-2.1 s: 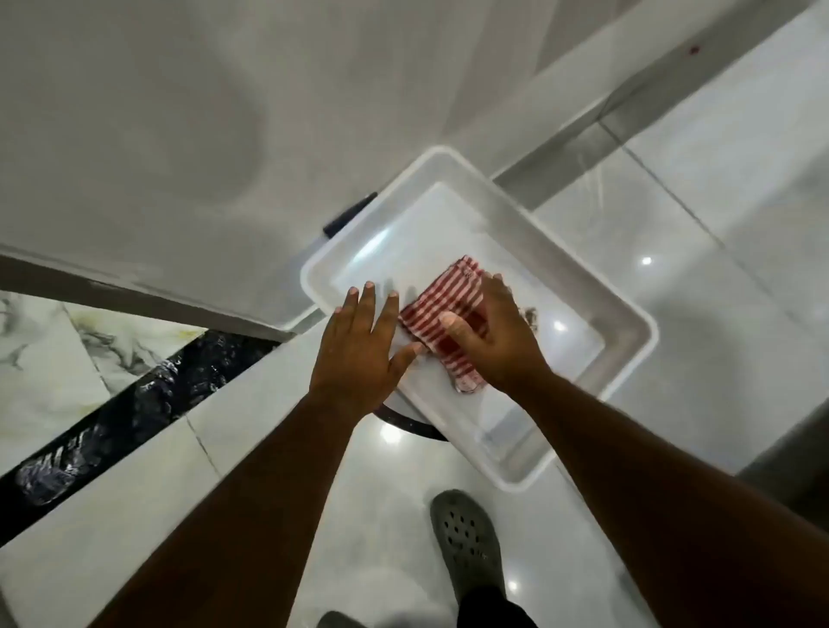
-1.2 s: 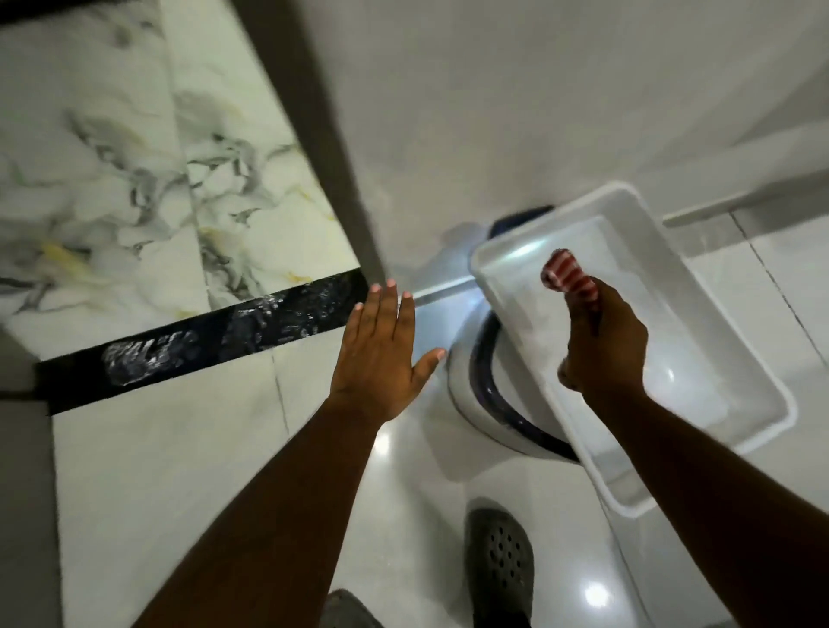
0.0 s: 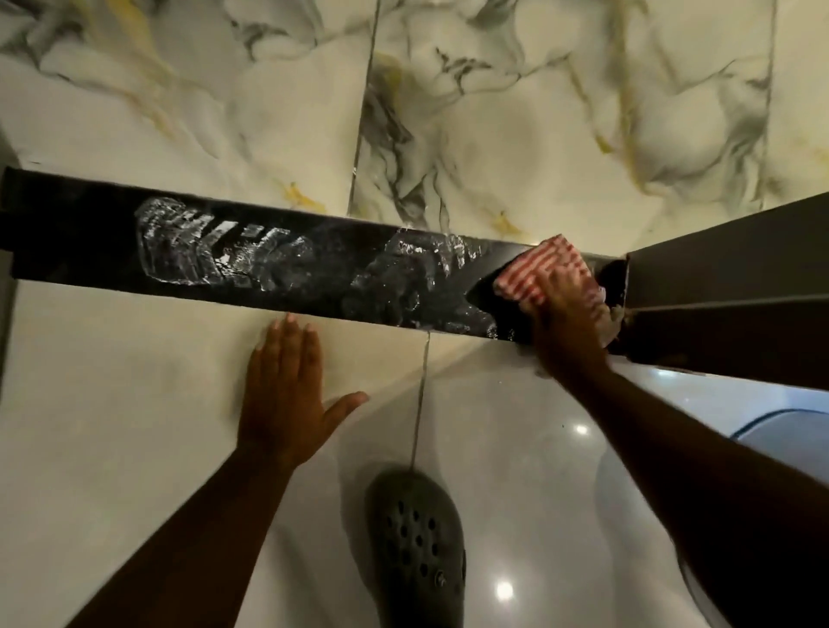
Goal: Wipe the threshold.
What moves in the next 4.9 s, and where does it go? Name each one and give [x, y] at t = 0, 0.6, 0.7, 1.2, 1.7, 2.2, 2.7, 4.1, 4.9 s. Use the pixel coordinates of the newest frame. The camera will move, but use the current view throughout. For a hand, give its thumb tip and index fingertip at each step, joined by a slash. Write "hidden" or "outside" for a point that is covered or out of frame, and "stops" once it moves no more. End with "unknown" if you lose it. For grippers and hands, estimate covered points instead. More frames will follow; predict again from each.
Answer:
red and white checked rag: [552, 281] [582, 280] [509, 283] [569, 285] [579, 291] [540, 290] [469, 357] [486, 232] [356, 274]
left hand: [365, 391]/[307, 330] [362, 395]/[302, 330] [360, 393]/[300, 329] [355, 393]/[298, 328] [354, 392]/[298, 328] [351, 393]/[298, 326] [331, 388]/[267, 320] [271, 388]/[185, 349] [258, 389]/[172, 348]
right hand: [525, 298]/[534, 274] [542, 276]/[580, 258] [477, 309]/[496, 276] [523, 281]/[571, 258] [550, 323]/[564, 287] [517, 326]/[523, 292] [471, 391]/[456, 365] [457, 256]/[482, 218] [329, 316]/[334, 268]

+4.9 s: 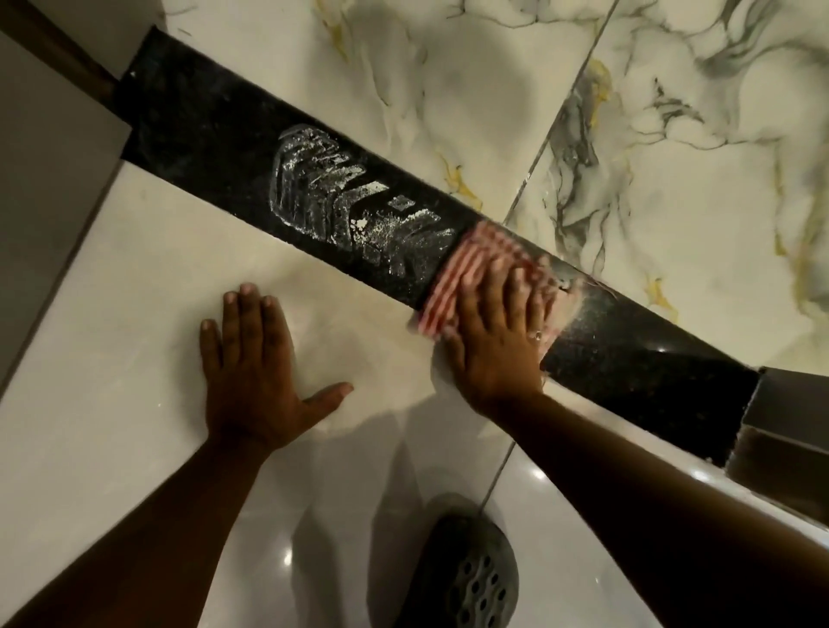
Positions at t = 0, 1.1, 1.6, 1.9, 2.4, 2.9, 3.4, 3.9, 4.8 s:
red and white checked rag: [496, 291] [449, 287] [452, 264] [460, 255] [476, 224] [373, 264] [318, 196] [337, 248] [279, 140]
left hand: [346, 377]/[266, 298] [294, 360]/[230, 265] [256, 344]/[195, 258] [252, 348]/[195, 258] [254, 348]/[199, 262] [253, 349]/[199, 261] [261, 346]/[205, 258] [254, 355]/[197, 259] [249, 325]/[168, 255]
right hand: [450, 326]/[471, 275] [419, 337]/[417, 288] [406, 308]/[421, 262] [409, 268]/[454, 237] [423, 223]/[475, 197] [350, 310]/[343, 265] [285, 241]/[284, 190] [319, 289]/[313, 248] [225, 161]/[258, 111]

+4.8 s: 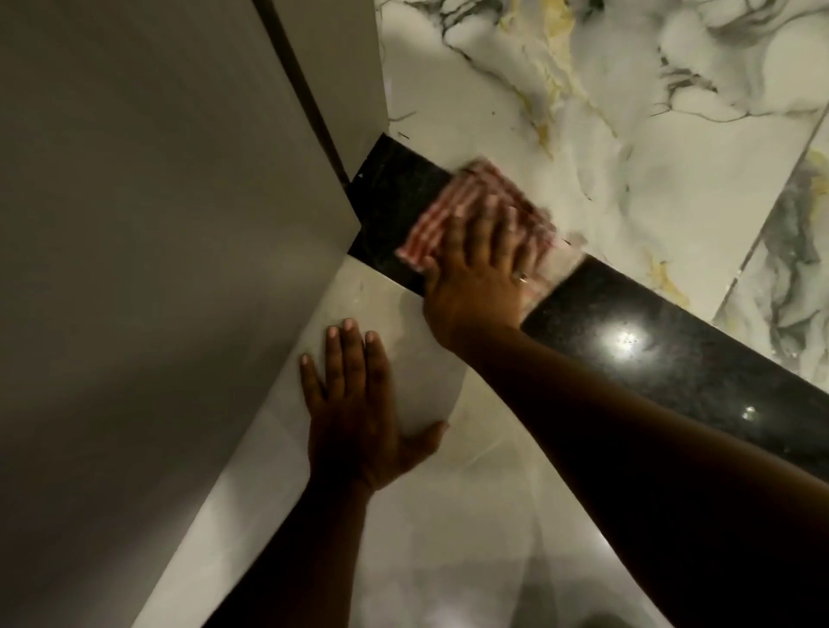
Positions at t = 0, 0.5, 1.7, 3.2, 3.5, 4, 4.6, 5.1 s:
red and white checked rag: [486, 236] [430, 200] [469, 236] [764, 388] [760, 415] [735, 457] outside outside
left hand: [438, 413]/[363, 337] [440, 413]/[366, 337] [435, 417]/[362, 337] [541, 491]/[471, 386] [583, 493]/[513, 384] [606, 524]/[546, 400] [696, 605]/[678, 474] [707, 578]/[694, 460]
right hand: [433, 255]/[466, 208] [366, 248]/[393, 173] [411, 263]/[429, 214] [711, 367]/[755, 343] [714, 452]/[712, 400] [694, 497]/[683, 438] [810, 557]/[804, 499] outside

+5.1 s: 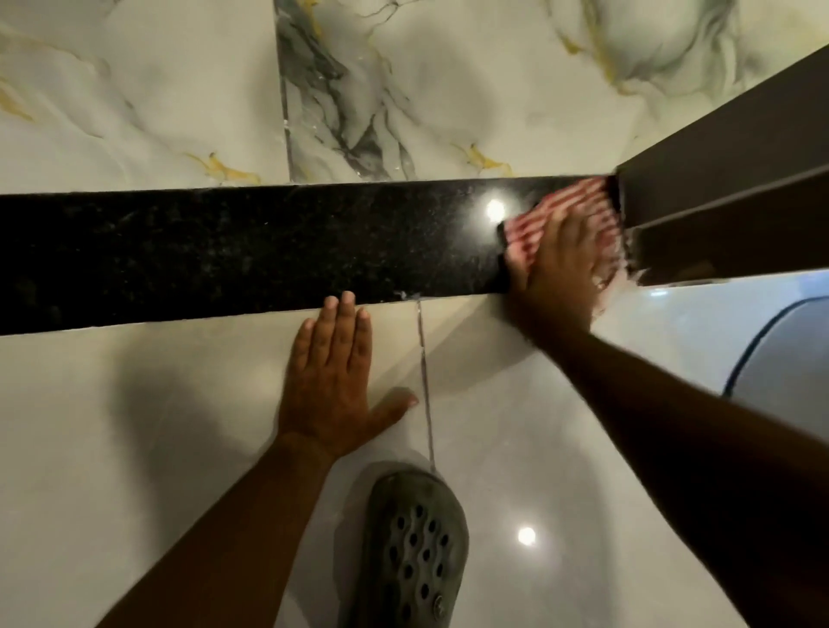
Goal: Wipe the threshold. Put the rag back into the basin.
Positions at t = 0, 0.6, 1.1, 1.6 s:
red and white checked rag: [570, 236] [625, 205] hidden outside
left hand: [411, 391]/[357, 306] [460, 403]/[378, 271] unknown
right hand: [516, 251]/[560, 217] [647, 213]/[631, 213] unknown

